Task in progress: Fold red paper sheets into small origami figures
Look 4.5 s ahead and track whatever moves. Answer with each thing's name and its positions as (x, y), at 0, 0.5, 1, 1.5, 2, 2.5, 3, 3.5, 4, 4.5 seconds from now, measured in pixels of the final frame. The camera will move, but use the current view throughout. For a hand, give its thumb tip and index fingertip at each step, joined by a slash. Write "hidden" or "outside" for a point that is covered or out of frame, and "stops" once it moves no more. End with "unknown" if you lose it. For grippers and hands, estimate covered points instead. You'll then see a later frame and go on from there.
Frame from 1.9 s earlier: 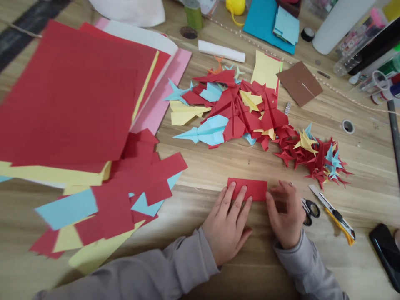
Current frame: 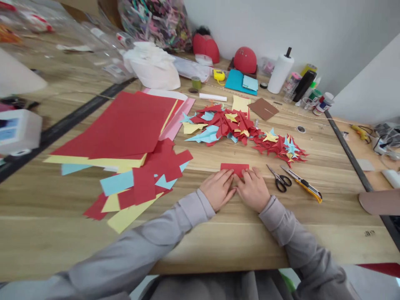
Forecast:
small red paper rectangle: (235, 170) (235, 172) (237, 172) (241, 167) (240, 164) (242, 168) (241, 171) (238, 165) (240, 163) (243, 160)
left hand: (236, 189)/(235, 176) (232, 187)/(234, 178) (235, 179)/(235, 174) (240, 175)/(238, 174) (231, 166)/(231, 164) (239, 172)/(240, 169) (240, 175)/(241, 174) (231, 170)/(234, 169) (225, 165)/(230, 162) (242, 165)/(242, 174)
right hand: (235, 188)/(235, 175) (250, 181)/(248, 181) (244, 178)/(242, 178) (243, 174)/(240, 173) (252, 171)/(247, 169) (248, 173)/(243, 170) (244, 176)/(241, 176) (259, 169)/(256, 165) (253, 174)/(248, 173) (249, 177)/(244, 177)

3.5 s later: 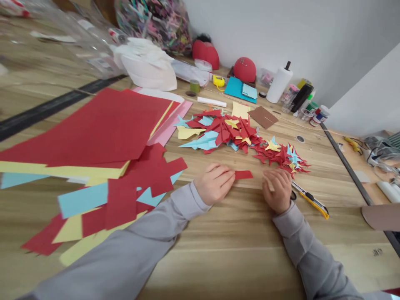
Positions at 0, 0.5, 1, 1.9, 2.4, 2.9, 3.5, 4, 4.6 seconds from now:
small red paper rectangle: (241, 175) (243, 173) (246, 170) (240, 174) (242, 182) (242, 186) (241, 187) (241, 177) (246, 170)
left hand: (233, 181)/(237, 179) (226, 175)/(231, 171) (247, 176)/(245, 185) (239, 170)/(238, 173) (243, 177)/(237, 181) (244, 178)/(238, 183) (244, 178)/(236, 185) (241, 174)/(236, 175) (241, 177)/(240, 176)
right hand: (263, 180)/(261, 175) (257, 185)/(252, 184) (253, 189)/(247, 190) (245, 176)/(243, 177) (247, 174)/(246, 175) (249, 173)/(247, 175) (251, 171)/(250, 173) (246, 176)/(247, 174) (249, 174)/(250, 173)

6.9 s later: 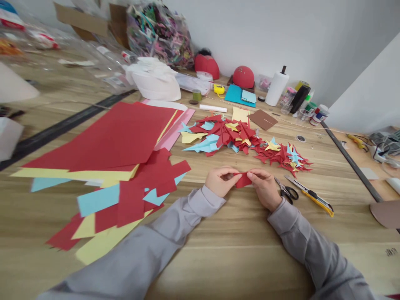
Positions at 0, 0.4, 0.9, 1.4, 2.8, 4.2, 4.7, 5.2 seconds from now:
small red paper rectangle: (244, 180) (243, 180) (242, 182) (243, 182) (245, 178) (243, 179) (242, 189) (244, 188)
left hand: (242, 175)/(241, 176) (242, 175)/(241, 176) (242, 176)/(241, 176) (244, 176)/(236, 178) (248, 177)/(240, 181) (243, 172)/(243, 175) (242, 179)/(244, 185) (242, 180)/(244, 185)
right hand: (248, 175)/(250, 172) (248, 175)/(250, 172) (247, 177)/(248, 175) (248, 175)/(251, 175) (252, 171)/(254, 172) (248, 174)/(250, 176) (242, 178)/(243, 181) (246, 175)/(246, 178)

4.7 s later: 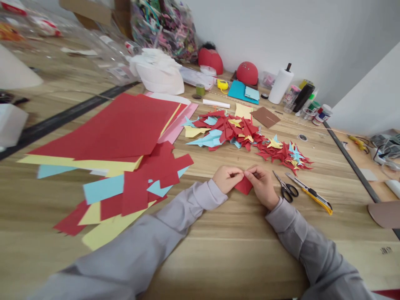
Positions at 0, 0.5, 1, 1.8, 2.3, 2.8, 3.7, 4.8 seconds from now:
small red paper rectangle: (244, 184) (246, 183) (245, 183) (252, 176) (246, 180) (247, 181) (242, 186) (239, 177)
left hand: (244, 174)/(246, 180) (244, 175)/(245, 181) (244, 175)/(245, 182) (242, 175)/(242, 179) (246, 174)/(246, 178) (246, 176)/(246, 180) (245, 173)/(242, 175) (241, 165)/(238, 167)
right hand: (244, 173)/(245, 177) (248, 170)/(248, 173) (247, 171)/(248, 173) (257, 164)/(258, 168) (246, 172)/(249, 172) (250, 169)/(249, 174) (244, 175)/(245, 179) (247, 172)/(247, 176)

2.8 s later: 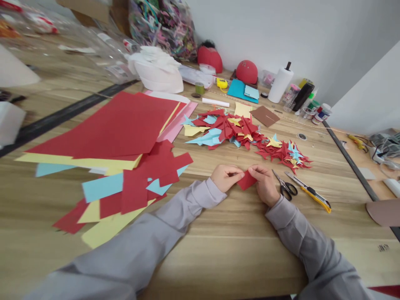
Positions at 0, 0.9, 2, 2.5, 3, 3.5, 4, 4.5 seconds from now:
small red paper rectangle: (247, 180) (241, 184) (239, 175) (241, 184) (243, 184) (244, 182) (249, 178) (244, 179)
left hand: (245, 175)/(246, 179) (245, 172)/(242, 174) (240, 163)/(237, 166) (244, 173)/(243, 179) (244, 176)/(243, 181) (244, 175)/(244, 181) (240, 172)/(241, 178) (244, 170)/(245, 172)
right hand: (249, 168)/(248, 173) (243, 174)/(245, 177) (246, 170)/(246, 175) (244, 172)/(245, 174) (244, 172)/(245, 176) (247, 170)/(249, 174) (253, 166)/(254, 170) (243, 175)/(245, 176)

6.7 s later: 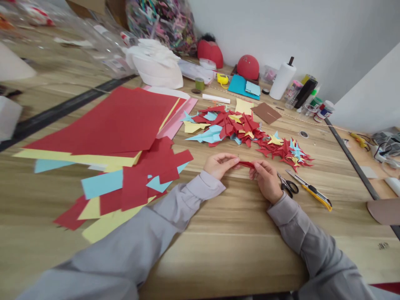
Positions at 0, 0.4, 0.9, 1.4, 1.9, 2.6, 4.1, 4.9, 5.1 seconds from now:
small red paper rectangle: (247, 166) (249, 169) (242, 161) (241, 162) (242, 158) (243, 157) (245, 159) stops
left hand: (241, 160)/(237, 159) (247, 172)/(243, 163) (243, 162)/(238, 161) (240, 159)/(229, 151) (241, 162)/(236, 145) (242, 165)/(244, 160) (245, 167)/(243, 161) stops
right hand: (255, 164)/(252, 166) (257, 161)/(255, 163) (250, 168)/(253, 159) (239, 182)/(238, 168) (244, 172)/(243, 168) (248, 168)/(251, 169) (249, 166)/(249, 167) (252, 165)/(252, 169) (252, 165)/(253, 169)

